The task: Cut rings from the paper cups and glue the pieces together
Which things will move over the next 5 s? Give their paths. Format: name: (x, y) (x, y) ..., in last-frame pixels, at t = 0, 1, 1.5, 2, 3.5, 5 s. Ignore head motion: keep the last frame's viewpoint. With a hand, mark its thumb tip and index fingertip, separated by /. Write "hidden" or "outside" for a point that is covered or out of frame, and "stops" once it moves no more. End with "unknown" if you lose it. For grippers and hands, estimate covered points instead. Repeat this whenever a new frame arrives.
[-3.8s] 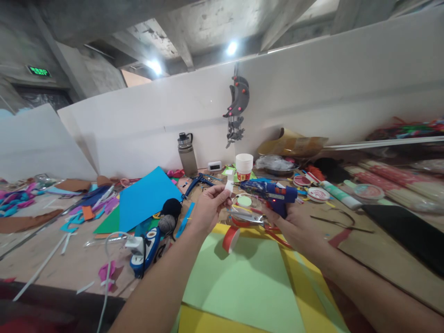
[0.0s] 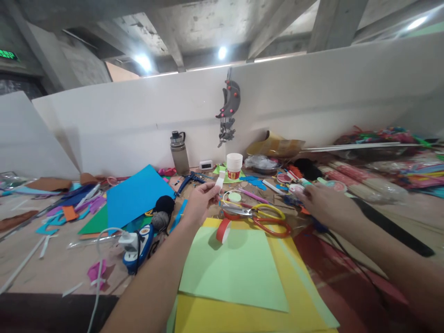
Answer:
pale green paper strip ring: (220, 182) (228, 189) (228, 186) (227, 187) (233, 199) (223, 183)
white pen-like craft knife: (272, 187) (272, 187) (265, 177) hidden hidden hidden
left hand: (222, 186)/(220, 188) (225, 192)/(223, 194) (224, 190)/(223, 191) (223, 188)/(221, 190) (232, 201)/(231, 201) (223, 188)/(218, 190)
right hand: (293, 192)/(305, 200) (263, 176)/(267, 177) (267, 181)/(268, 179) (253, 179)/(254, 177) (235, 196)/(240, 201) (234, 191)/(236, 188)

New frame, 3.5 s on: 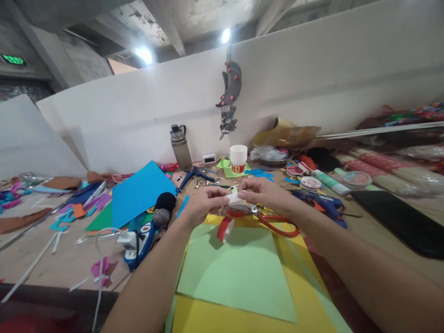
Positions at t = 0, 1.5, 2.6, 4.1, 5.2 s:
pale green paper strip ring: (234, 196) (222, 179) (225, 178) (223, 187) (204, 223)
left hand: (232, 199)/(232, 198) (222, 184)/(217, 187) (225, 195)/(227, 195) (219, 182)/(224, 178) (204, 219)/(211, 211)
right hand: (236, 193)/(241, 198) (235, 187)/(237, 183) (231, 188)/(233, 181) (224, 203)/(228, 171) (227, 229)/(220, 227)

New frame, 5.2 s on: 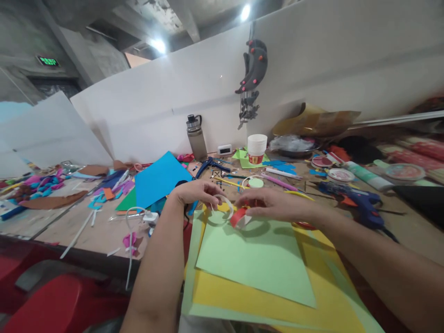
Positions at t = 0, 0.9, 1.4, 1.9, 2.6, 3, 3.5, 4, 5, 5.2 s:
pale green paper strip ring: (221, 208) (222, 219) (216, 220) stops
red paper cup ring: (240, 217) (246, 198) (246, 218) (249, 224) (249, 209) (247, 187) (243, 180) (221, 166) (225, 164) (235, 169)
left hand: (220, 204)/(227, 198) (222, 228)/(227, 211) (222, 205)/(223, 203) (220, 208)/(222, 206) (239, 180)/(235, 183) (247, 191)/(242, 190) (239, 181)/(235, 183) (219, 163)/(215, 170) (223, 166)/(221, 168) (233, 177)/(230, 175)
right hand: (244, 213)/(237, 212) (255, 206)/(255, 210) (259, 223)/(260, 227) (259, 230)/(256, 228) (255, 217)/(258, 220) (248, 193)/(249, 195) (249, 183)/(247, 174) (248, 277)/(241, 233) (244, 170)/(248, 161) (242, 171)/(241, 164)

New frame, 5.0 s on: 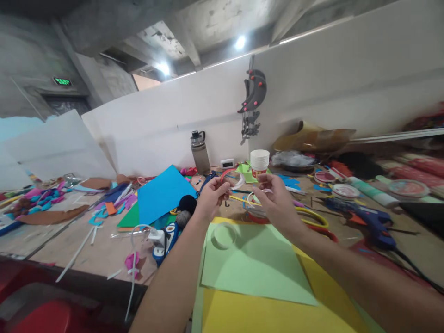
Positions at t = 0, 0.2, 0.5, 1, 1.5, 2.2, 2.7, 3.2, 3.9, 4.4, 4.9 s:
red paper cup ring: (232, 179) (242, 185) (243, 191) (222, 178) (243, 185) (245, 188) (235, 180) (229, 181) (227, 180) (228, 183) (227, 184)
scissors with red and yellow handles: (305, 220) (305, 220) (305, 220) (305, 220) (305, 220) (305, 220) (305, 220) (280, 217) (258, 194) (255, 199) (254, 202)
left hand: (231, 182)/(228, 183) (241, 193)/(237, 190) (237, 194)/(237, 196) (217, 176)/(220, 183) (233, 187)/(237, 193) (241, 189)/(240, 196) (234, 182)/(228, 186) (226, 180)/(223, 181) stops
right hand: (251, 186)/(255, 177) (250, 187)/(248, 179) (245, 192)/(240, 190) (232, 225)/(218, 212) (253, 184)/(244, 184) (248, 198)/(244, 197) (260, 183)/(257, 187) (291, 223)/(268, 205) (257, 202)/(251, 187) (255, 208)/(250, 202) (256, 210)/(250, 201)

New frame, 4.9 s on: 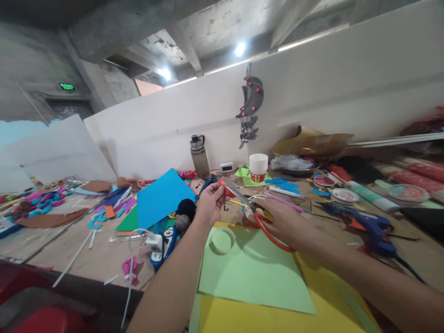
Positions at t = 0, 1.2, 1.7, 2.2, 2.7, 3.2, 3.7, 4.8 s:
red paper cup ring: (226, 189) (226, 189) (222, 186) (221, 183) (249, 198) (250, 199) (249, 194) (232, 187)
scissors with red and yellow handles: (253, 207) (252, 207) (254, 206) (260, 202) (271, 190) (266, 194) (268, 195) (263, 212)
left hand: (226, 185)/(222, 185) (227, 186)/(222, 186) (220, 182)/(217, 183) (219, 182)/(217, 184) (256, 203)/(249, 200) (253, 199)/(248, 201) (252, 198)/(245, 198) (230, 187)/(230, 191)
right hand: (255, 215)/(249, 206) (254, 215)/(251, 207) (255, 211)/(251, 202) (255, 210)/(254, 202) (255, 202)/(258, 184) (254, 205)/(257, 187) (255, 204)/(258, 189) (252, 221)/(252, 220)

